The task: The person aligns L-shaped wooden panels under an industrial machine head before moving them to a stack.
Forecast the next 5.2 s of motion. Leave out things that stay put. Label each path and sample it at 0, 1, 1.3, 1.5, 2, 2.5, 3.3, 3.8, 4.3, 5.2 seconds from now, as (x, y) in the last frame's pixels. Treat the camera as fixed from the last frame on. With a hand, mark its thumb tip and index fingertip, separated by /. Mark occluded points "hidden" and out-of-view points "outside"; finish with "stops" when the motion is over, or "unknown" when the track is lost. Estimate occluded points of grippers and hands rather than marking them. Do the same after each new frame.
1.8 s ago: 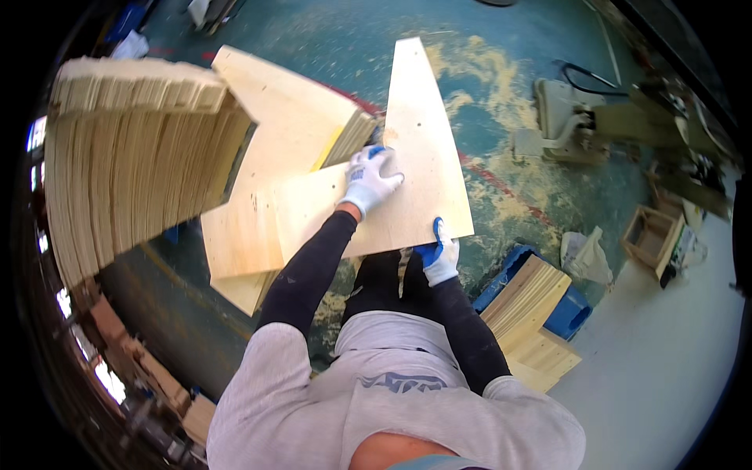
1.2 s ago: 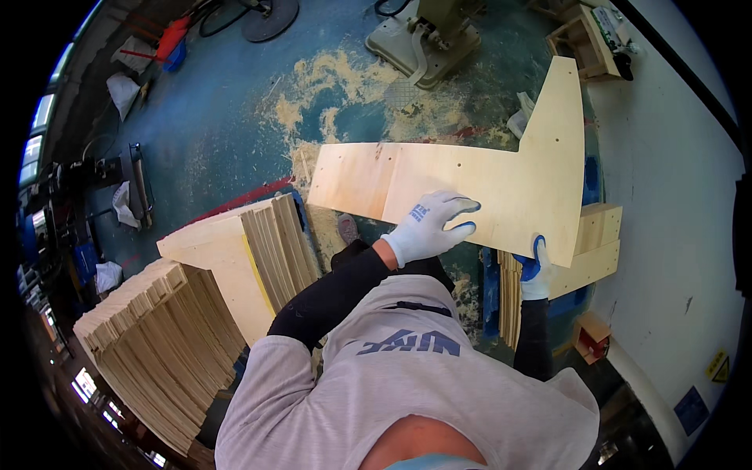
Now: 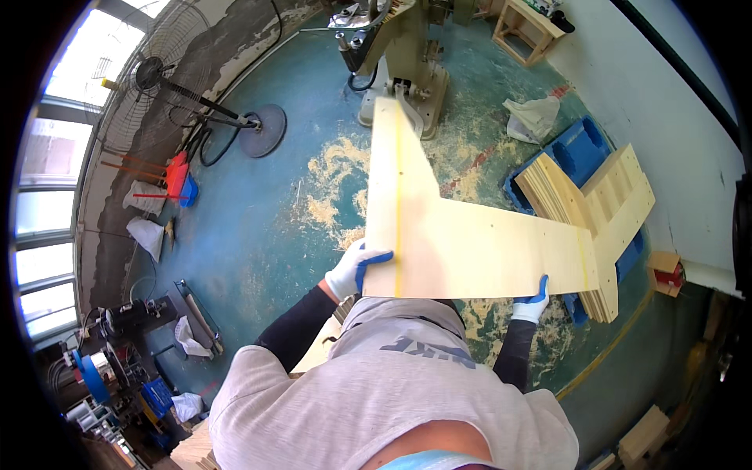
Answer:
L-shaped plywood panel with yellow stripes: (458, 244) (407, 210) (414, 211) (418, 211) (426, 208) (426, 202) (422, 199) (410, 98) (402, 111) (354, 89)
left hand: (388, 253)/(397, 238) (302, 192)/(288, 169) (303, 196)/(289, 170) (306, 195)/(292, 168) (314, 186)/(305, 160) (317, 177)/(309, 152) (308, 168)/(303, 146) (312, 72)/(309, 59) (311, 79)/(312, 68) (258, 97)/(253, 81)
right hand: (547, 274)/(538, 262) (540, 253)/(530, 237) (550, 250)/(538, 232) (555, 253)/(543, 234) (561, 250)/(547, 235) (558, 251)/(542, 236) (552, 250)/(542, 232) (540, 155)/(528, 146) (531, 180)/(520, 170) (497, 131)/(484, 122)

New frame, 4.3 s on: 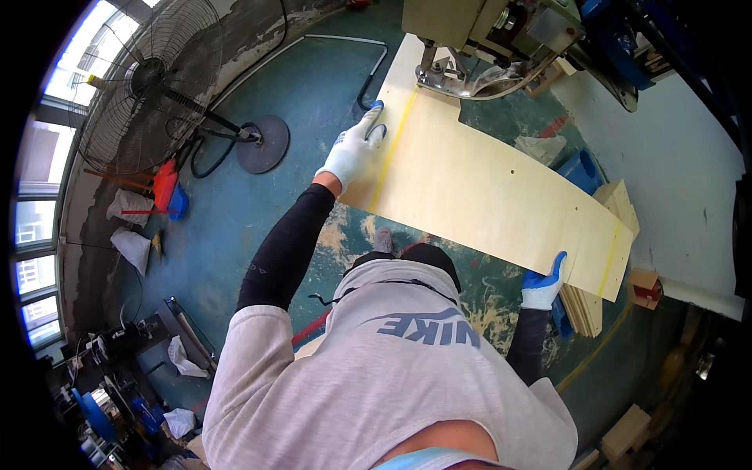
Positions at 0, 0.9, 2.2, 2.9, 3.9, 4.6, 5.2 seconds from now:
L-shaped plywood panel with yellow stripes: (472, 184) (432, 157) (380, 114) (378, 116) (309, 169) stops
left hand: (382, 133)/(375, 114) (320, 148)/(308, 122) (284, 104)/(275, 86) (284, 101)/(277, 83) (216, 207)/(203, 194) (223, 200)/(209, 186) (217, 200)/(220, 196)
right hand: (565, 253)/(554, 239) (547, 210)/(533, 197) (509, 159)/(500, 150) (508, 169)/(498, 161) (494, 154)/(482, 145) (486, 134)/(485, 127) (546, 122)/(534, 112)

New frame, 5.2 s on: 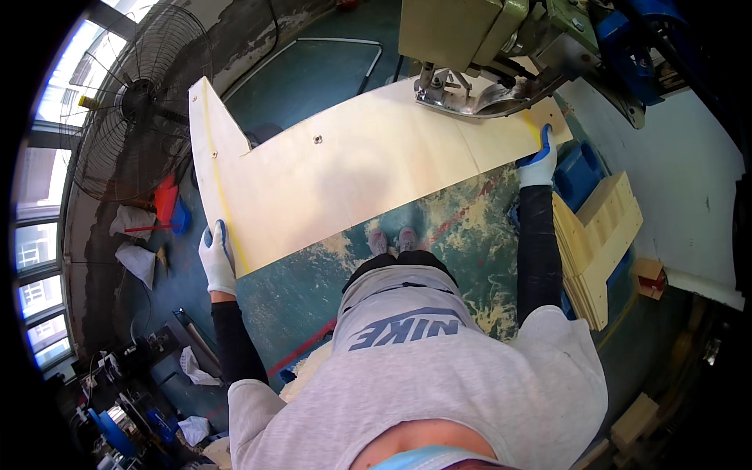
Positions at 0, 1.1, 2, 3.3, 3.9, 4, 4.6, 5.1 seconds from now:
L-shaped plywood panel with yellow stripes: (308, 190) (287, 251) (284, 247) (281, 262) (273, 257) (276, 260) (264, 251) (281, 303)
left hand: (220, 228)/(222, 223) (211, 318)/(210, 312) (208, 319)/(207, 313) (205, 341)/(207, 336) (212, 343)/(214, 338) (211, 343)/(214, 338) (194, 342)/(195, 336) (191, 372)/(195, 367)
right hand: (546, 129)/(533, 118) (480, 136)/(476, 128) (488, 137)/(480, 131) (420, 170)/(413, 174) (399, 143)/(393, 145) (400, 147)/(394, 150) (397, 143)/(389, 149) (430, 231)/(417, 218)

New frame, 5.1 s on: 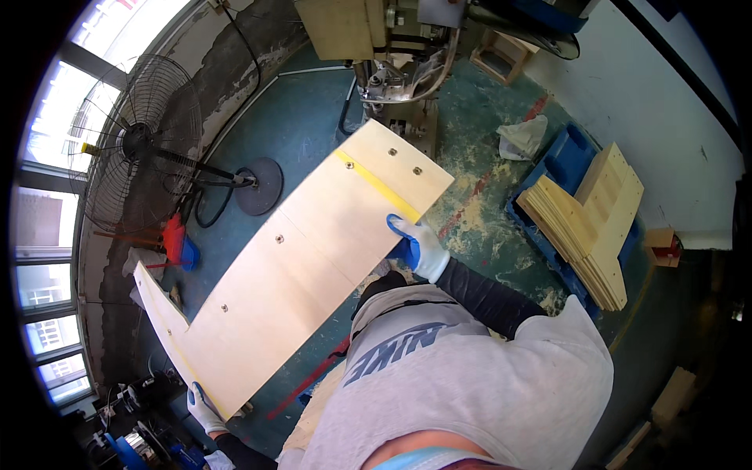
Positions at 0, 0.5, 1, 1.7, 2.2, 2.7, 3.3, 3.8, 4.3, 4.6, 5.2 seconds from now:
L-shaped plywood panel with yellow stripes: (273, 305) (529, 218) (598, 231) (590, 199) (592, 207) stops
L-shaped plywood panel with yellow edge: (315, 411) (315, 411) (315, 411) (315, 411) (315, 411) (315, 411) (416, 411) (439, 404) (496, 292) (531, 218) (521, 209)
left hand: (195, 379)/(199, 376) (435, 286)/(431, 283) (577, 212)/(573, 201) (588, 193)/(579, 177) (596, 203)/(586, 182) (560, 275)/(549, 270) (389, 407)/(375, 418) (429, 372)/(406, 380) (461, 318)/(443, 306) (425, 263)/(412, 256) (340, 214)/(345, 213)
right hand: (399, 216)/(387, 207) (548, 247)/(548, 231) (610, 247)/(607, 241) (618, 235)/(623, 236) (615, 241)/(620, 245) (592, 258)/(590, 255) (521, 318)/(516, 314) (458, 360)/(455, 356) (524, 240)/(522, 235) (561, 214)/(551, 208) (601, 238)/(596, 227)

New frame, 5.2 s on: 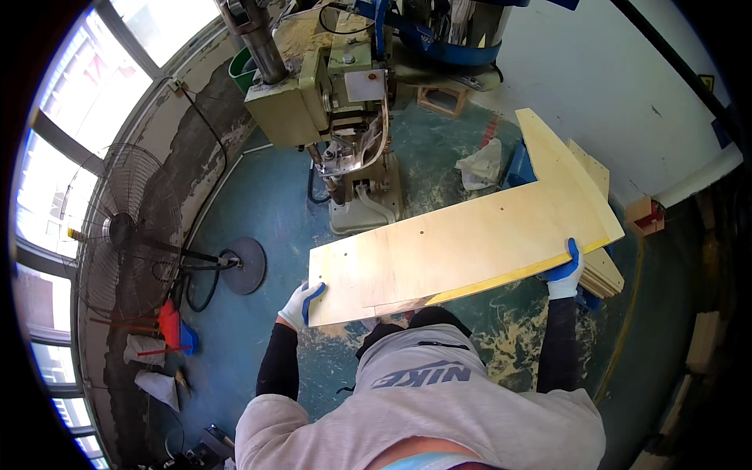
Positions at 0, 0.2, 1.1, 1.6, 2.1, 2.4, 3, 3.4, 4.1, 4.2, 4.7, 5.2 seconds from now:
L-shaped plywood panel with yellow edge: (482, 241) (456, 240) (348, 274) (353, 277) (381, 257) (362, 243) (393, 257) (372, 230) (400, 207) (403, 204) (393, 203) (436, 200)
left hand: (322, 283)/(328, 281) (315, 280)/(318, 267) (306, 316)/(290, 310) (312, 313)/(297, 307) (339, 301)/(325, 292) (342, 289)/(335, 272) (292, 257)/(294, 241) (276, 227)/(272, 210) (284, 216)/(282, 203) (283, 215)/(282, 202) (274, 220)/(282, 215) (313, 199)/(320, 205)
right hand: (570, 240)/(563, 231) (538, 243)/(531, 241) outside (423, 10)/(423, 5) (500, 170)/(506, 158) (494, 278)/(488, 287) (482, 290)/(475, 283) (476, 257)/(471, 251) (489, 226)/(479, 218) (490, 226)/(481, 219) (489, 223)/(480, 216) (521, 225)/(514, 217)

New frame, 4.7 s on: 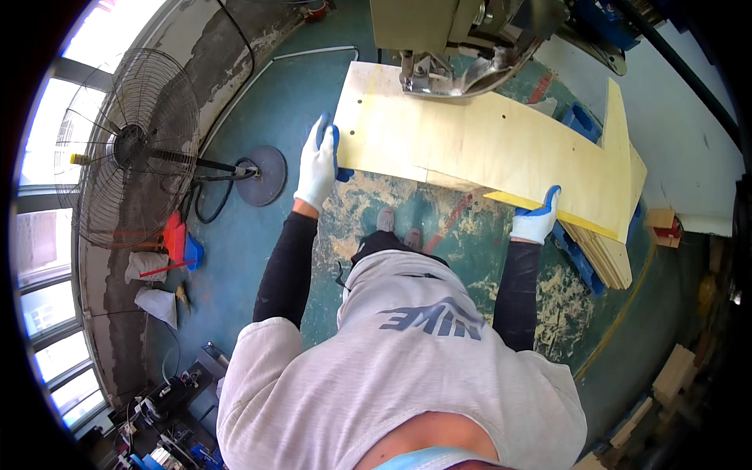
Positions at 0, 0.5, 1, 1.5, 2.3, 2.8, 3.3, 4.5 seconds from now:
L-shaped plywood panel with yellow edge: (519, 153) (544, 159) (552, 145) (541, 149) (550, 134) (553, 143) (540, 153) (461, 136)
left hand: (327, 133)/(336, 128) (378, 116)/(382, 123) (375, 117)/(380, 125) (369, 121)/(378, 137) (378, 87)/(386, 108) (372, 95)/(379, 112) (368, 126)/(375, 146) (259, 126)/(268, 129)
right hand: (559, 188)/(547, 176) (585, 199)/(576, 188) (586, 181)/(574, 170) (582, 192)/(572, 180) (585, 171)/(573, 159) (592, 185)/(581, 168) (592, 199)/(582, 188) (499, 165)/(491, 155)

